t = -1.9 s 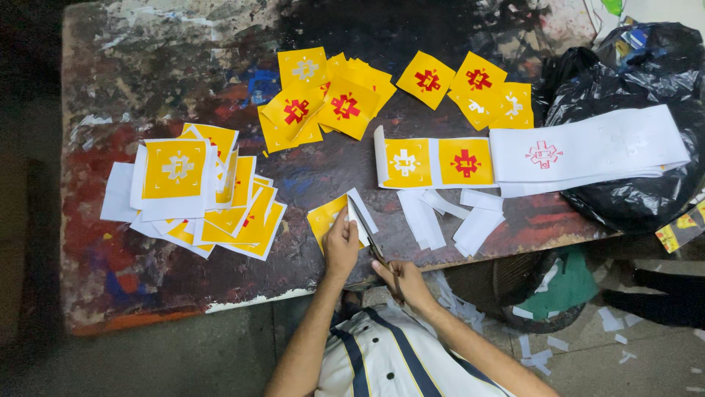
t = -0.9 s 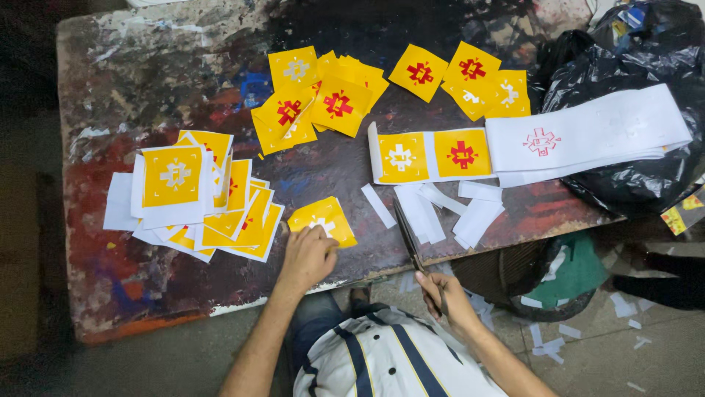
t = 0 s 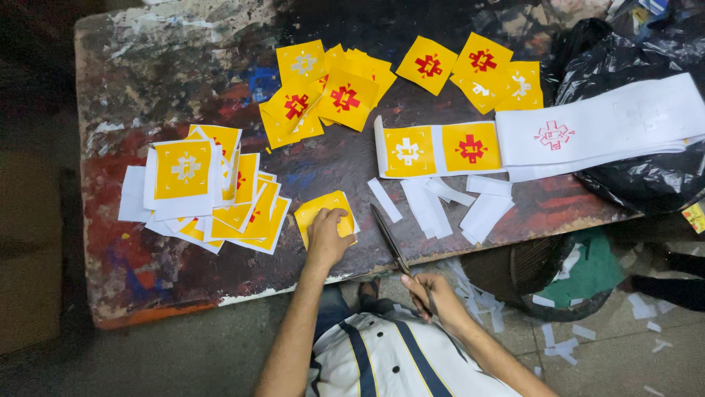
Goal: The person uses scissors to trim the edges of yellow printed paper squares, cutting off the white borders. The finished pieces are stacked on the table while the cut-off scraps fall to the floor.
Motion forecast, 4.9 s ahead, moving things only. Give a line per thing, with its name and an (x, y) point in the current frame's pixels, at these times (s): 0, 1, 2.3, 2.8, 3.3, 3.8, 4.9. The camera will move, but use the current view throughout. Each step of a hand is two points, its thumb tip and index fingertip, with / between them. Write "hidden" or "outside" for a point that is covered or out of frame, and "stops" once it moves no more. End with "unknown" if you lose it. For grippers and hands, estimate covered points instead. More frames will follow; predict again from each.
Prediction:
large metal scissors: (403, 266) (394, 270) (403, 280) (386, 269) (382, 266) (377, 258) (374, 250)
left hand: (354, 236)/(346, 214) (353, 235)/(344, 230) (355, 215)/(352, 214) (353, 214)/(353, 219) stops
right hand: (405, 278)/(418, 300) (396, 281)/(413, 301) (405, 295)/(421, 314) (383, 278)/(396, 301) (380, 276)/(395, 299) (375, 270)/(390, 292) (370, 260)/(384, 280)

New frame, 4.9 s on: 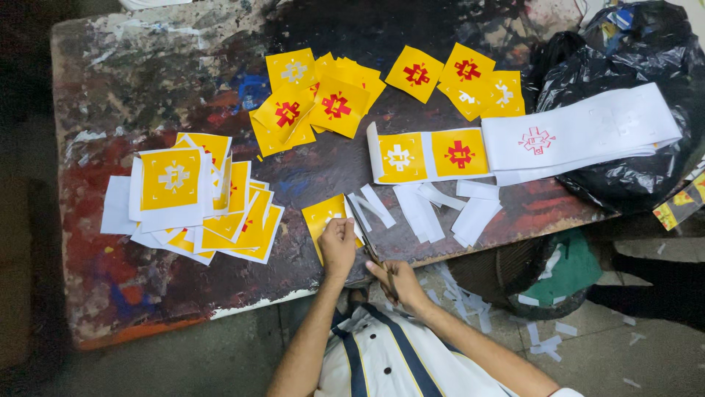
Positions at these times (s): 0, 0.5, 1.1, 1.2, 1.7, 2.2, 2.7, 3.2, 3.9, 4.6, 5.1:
large metal scissors: (373, 254) (426, 254) (437, 261) (440, 261) (458, 252) (436, 261) (427, 260) (430, 258) (429, 274) (424, 272) (414, 262)
yellow paper square with white emblem: (332, 226) (333, 223) (291, 119) stops
yellow paper square with white emblem: (171, 180) (171, 180) (171, 180) (171, 180) (171, 180) (175, 181) (188, 177) (351, 216) (353, 221) (335, 211) (337, 210)
bunch of white paper scraps: (419, 213) (419, 213) (419, 213) (419, 213) (519, 268) hidden hidden hidden hidden hidden hidden
wide white paper scrap: (475, 222) (475, 222) (475, 222) (475, 222) (523, 229) (523, 233) (523, 233) (523, 233) (523, 233) hidden hidden
left hand: (351, 219)/(350, 225) (335, 219)/(310, 190) (284, 125)/(246, 117) (323, 155)/(289, 137) (470, 289)/(488, 269) (219, 209)/(176, 192) (207, 197)/(189, 185) (360, 255)/(348, 221) (376, 215)/(351, 192) (366, 243)/(322, 220) (373, 216)/(350, 199)
right hand: (371, 263)/(384, 283) (429, 269)/(439, 292) (442, 279)/(450, 302) (445, 280)/(453, 303) (467, 276)/(466, 298) (443, 280)/(448, 301) (436, 279)/(443, 301) (438, 276)/(446, 300) (436, 291)/(447, 313) (429, 288)/(443, 310) (417, 276)/(430, 297)

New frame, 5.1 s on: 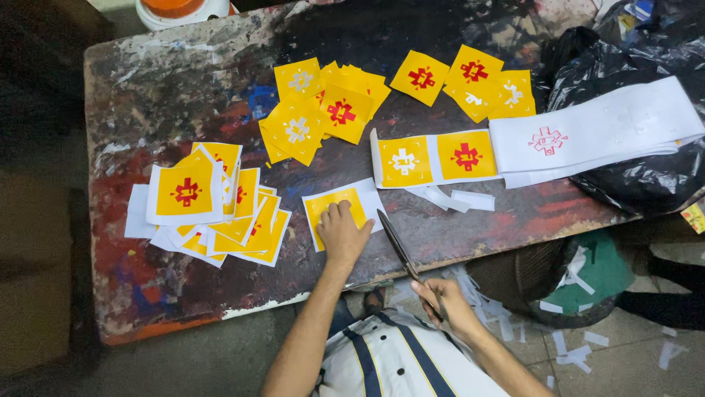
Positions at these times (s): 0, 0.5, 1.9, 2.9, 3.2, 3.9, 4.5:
large metal scissors: (411, 269) (407, 271) (385, 268) (378, 263) (371, 249) (370, 247) (408, 271)
yellow paper square with white emblem: (338, 216) (339, 216) (328, 220) (327, 221) (324, 220) (323, 221) (321, 236)
left hand: (371, 223)/(348, 206) (362, 219)/(354, 218) (348, 221)/(346, 223) (347, 222)/(345, 224) (346, 222)/(344, 223) (346, 222)/(343, 223) (344, 232)/(328, 228)
right hand: (414, 284)/(427, 305) (408, 281)/(421, 300) (382, 278)/(399, 297) (376, 273)/(393, 294) (366, 255)/(380, 275) (363, 254)/(380, 273) (410, 285)/(424, 306)

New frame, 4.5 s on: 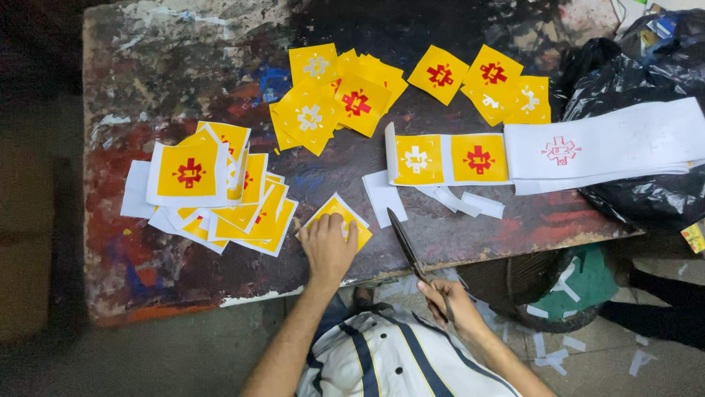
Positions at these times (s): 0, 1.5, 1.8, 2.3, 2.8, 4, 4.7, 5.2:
large metal scissors: (419, 269) (398, 278) (413, 271) (405, 282) (406, 291) (393, 278) (385, 273) (380, 260)
left hand: (357, 226)/(341, 221) (357, 223)/(353, 218) (366, 221)/(361, 215) (363, 228)/(361, 217) (367, 219)/(361, 220) (358, 225)/(356, 220) (357, 225)/(353, 218) (357, 226)/(354, 213)
right hand: (420, 284)/(433, 305) (400, 292)/(418, 310) (414, 287)/(427, 309) (407, 295)/(421, 315) (406, 306)/(425, 324) (391, 294)/(407, 314) (384, 286)/(397, 308) (378, 267)/(391, 289)

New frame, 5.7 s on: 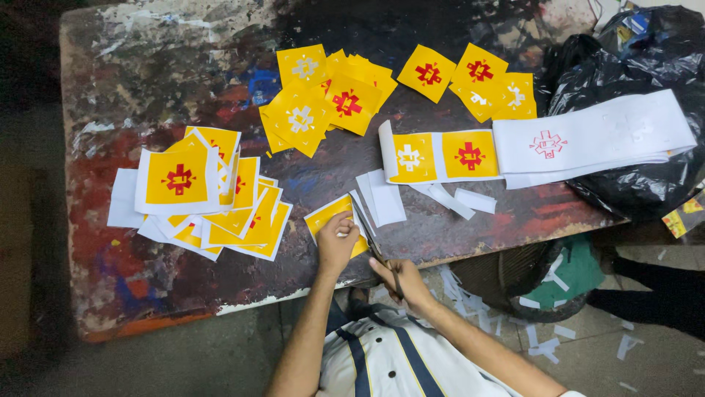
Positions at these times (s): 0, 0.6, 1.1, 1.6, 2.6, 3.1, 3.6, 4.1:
large metal scissors: (378, 254) (405, 257) (409, 265) (411, 270) (412, 275) (413, 287) (397, 275) (392, 271)
yellow paper square with white emblem: (336, 227) (348, 217) (346, 218) (348, 218) (345, 221) (339, 226) stops
narrow white paper strip: (365, 214) (398, 210) stops
left hand: (355, 227)/(351, 214) (354, 239)/(356, 232) (380, 232)/(351, 214) (378, 240)/(356, 210) (372, 230)/(363, 231) (365, 233)/(360, 233) stops
right hand: (374, 261)/(389, 282) (410, 270)/(419, 292) (415, 278)/(425, 300) (417, 282)/(427, 305) (413, 285)/(427, 305) (414, 305)/(434, 320) (393, 290)/(411, 303) (389, 286)/(411, 302)

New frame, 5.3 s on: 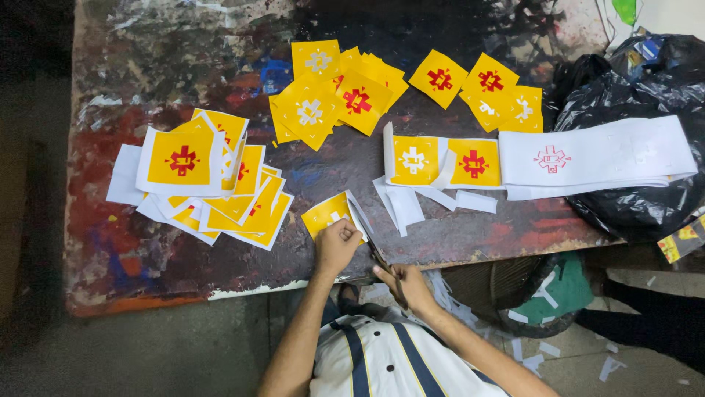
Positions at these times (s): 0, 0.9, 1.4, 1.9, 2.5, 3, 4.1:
large metal scissors: (380, 259) (392, 247) (417, 258) (414, 263) (410, 267) (402, 270) (404, 271)
narrow white paper strip: (360, 213) (446, 167) stops
left hand: (359, 232)/(353, 234) (363, 237)/(355, 238) (371, 219)/(346, 209) (375, 232)/(360, 208) (373, 238)/(365, 222) (370, 232)/(362, 227) (368, 222)/(359, 222)
right hand: (376, 268)/(394, 288) (390, 257)/(399, 280) (419, 273)/(428, 294) (415, 276)/(425, 297) (411, 280)/(422, 299) stops

